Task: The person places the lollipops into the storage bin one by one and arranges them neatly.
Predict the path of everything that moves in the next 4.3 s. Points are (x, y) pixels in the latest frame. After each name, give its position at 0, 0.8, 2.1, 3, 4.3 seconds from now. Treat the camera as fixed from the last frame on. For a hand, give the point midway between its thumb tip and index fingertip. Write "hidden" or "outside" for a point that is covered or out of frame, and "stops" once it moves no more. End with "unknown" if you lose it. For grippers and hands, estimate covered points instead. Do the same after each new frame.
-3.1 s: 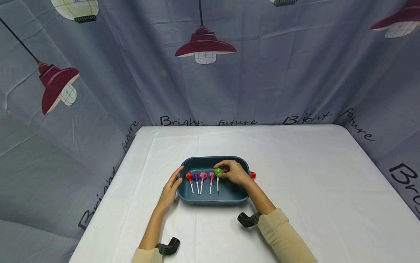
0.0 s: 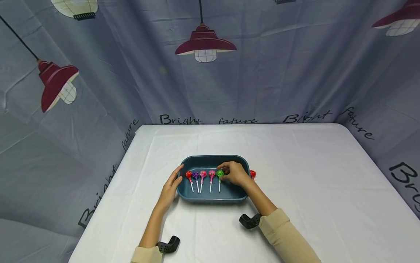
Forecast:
red lollipop: (253, 175) (253, 175) (252, 175) (256, 170) (231, 171)
right hand: (224, 174) (249, 160) (255, 174) (261, 167) (235, 167)

